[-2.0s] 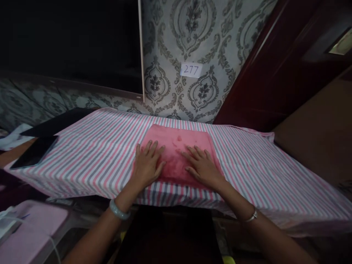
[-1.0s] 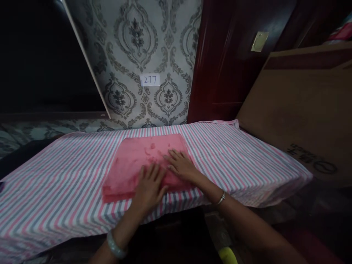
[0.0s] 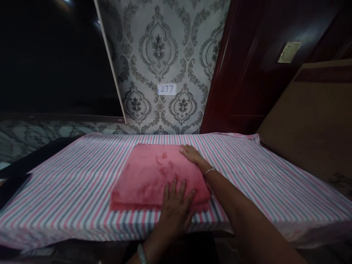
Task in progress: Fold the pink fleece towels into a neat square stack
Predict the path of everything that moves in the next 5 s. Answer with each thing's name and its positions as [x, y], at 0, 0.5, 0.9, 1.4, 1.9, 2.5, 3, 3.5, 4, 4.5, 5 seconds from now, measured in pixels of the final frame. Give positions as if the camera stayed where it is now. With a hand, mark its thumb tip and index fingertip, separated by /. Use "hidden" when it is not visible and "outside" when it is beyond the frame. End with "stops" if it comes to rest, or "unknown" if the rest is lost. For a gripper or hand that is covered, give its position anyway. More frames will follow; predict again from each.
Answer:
left hand: [192, 210]/[195, 191] [169, 208]/[170, 192] [169, 209]/[170, 193] [172, 211]/[170, 193] [162, 210]/[164, 192] [156, 206]/[153, 188] [154, 206]/[153, 189] [136, 201]/[136, 187] [139, 201]/[138, 186] [141, 201]/[138, 186] [153, 189]/[149, 173]
right hand: [181, 150]/[182, 145] [162, 184]/[154, 175] [163, 158]/[161, 151] [164, 152]/[164, 148] [150, 173]/[146, 164] [146, 156]/[147, 150] [147, 154]/[148, 148] [131, 175]/[128, 165] [135, 154]/[137, 150] [136, 175]/[133, 164] [160, 198]/[156, 182]

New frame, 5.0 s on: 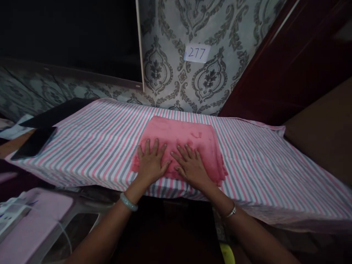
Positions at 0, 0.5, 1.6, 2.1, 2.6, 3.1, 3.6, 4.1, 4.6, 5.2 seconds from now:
folded pink fleece towel stack: [180, 147] [180, 147] [186, 152] [189, 144] [174, 148] stops
left hand: [168, 158]/[165, 144] [163, 159]/[161, 144] [138, 162]/[146, 151] [128, 94]/[130, 86] unknown
right hand: [174, 167]/[171, 153] [187, 171]/[185, 155] unknown

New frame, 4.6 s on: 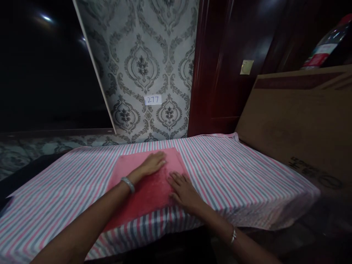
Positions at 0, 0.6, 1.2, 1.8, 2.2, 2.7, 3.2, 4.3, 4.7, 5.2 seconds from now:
left hand: [164, 162]/[165, 157] [178, 157]/[176, 151] [176, 154]/[175, 149] [165, 169]/[171, 167] [163, 174]/[168, 165] [163, 158]/[164, 154] [162, 161]/[162, 155] [145, 163]/[147, 158] [138, 164]/[142, 163] [131, 186]/[138, 175]
right hand: [169, 191]/[166, 177] [170, 199]/[166, 182] [171, 199]/[166, 182] [157, 199]/[150, 187] [151, 208]/[143, 194] [152, 206]/[144, 193] [152, 205]/[144, 193] [135, 218]/[126, 204] [133, 217]/[125, 205] [115, 234]/[105, 219]

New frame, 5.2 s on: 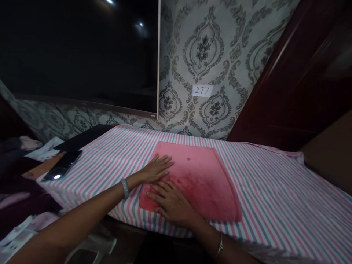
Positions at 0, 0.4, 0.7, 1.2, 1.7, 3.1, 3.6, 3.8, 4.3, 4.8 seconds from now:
left hand: [169, 172]/[174, 163] [171, 151]/[171, 147] [170, 150]/[169, 145] [190, 166]/[192, 156] [197, 161]/[196, 151] [223, 162]/[216, 150] [222, 157]/[215, 150] [222, 154]/[216, 146] [185, 178]/[182, 162] [174, 181]/[171, 167]
right hand: [153, 211]/[146, 194] [154, 209]/[146, 193] [153, 208]/[147, 191] [179, 203]/[173, 190] [187, 208]/[180, 193] [204, 204]/[201, 185] [206, 203]/[203, 184] [207, 202]/[203, 185] [212, 191]/[209, 175] [211, 191]/[208, 177]

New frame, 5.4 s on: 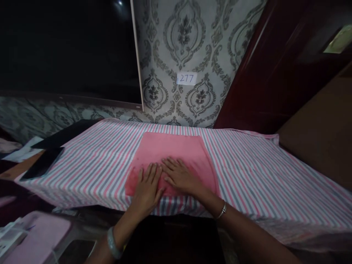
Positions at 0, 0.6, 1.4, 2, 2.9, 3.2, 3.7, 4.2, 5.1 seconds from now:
folded pink fleece towel stack: [173, 162] [173, 162] [173, 162] [171, 158] [179, 158] stops
left hand: [162, 185]/[162, 168] [161, 187]/[163, 169] [150, 139]/[145, 139] [148, 126]/[146, 125] [137, 175]/[143, 165] [140, 160]/[145, 150] [164, 165]/[160, 151] [162, 164]/[161, 150] [165, 134]/[162, 136]
right hand: [164, 178]/[159, 165] [187, 148]/[186, 141] [195, 143]/[202, 138] [200, 133]/[201, 131] [219, 178]/[219, 168] [221, 165]/[218, 155] [191, 166]/[194, 154] [179, 144]/[180, 136] [191, 135]/[192, 140]

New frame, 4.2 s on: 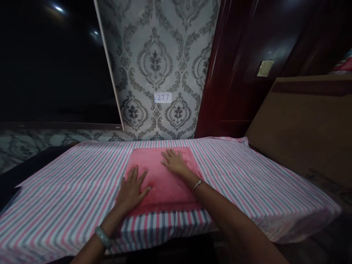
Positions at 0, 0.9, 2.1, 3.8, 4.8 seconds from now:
folded pink fleece towel stack: [162, 177] [162, 177] [162, 177] [164, 177] [161, 188]
left hand: [148, 186]/[146, 171] [150, 153]/[147, 155] unknown
right hand: [163, 161]/[164, 153] [175, 149]/[178, 154] [170, 181]/[170, 168] [197, 176]/[193, 173] [204, 186]/[197, 180]

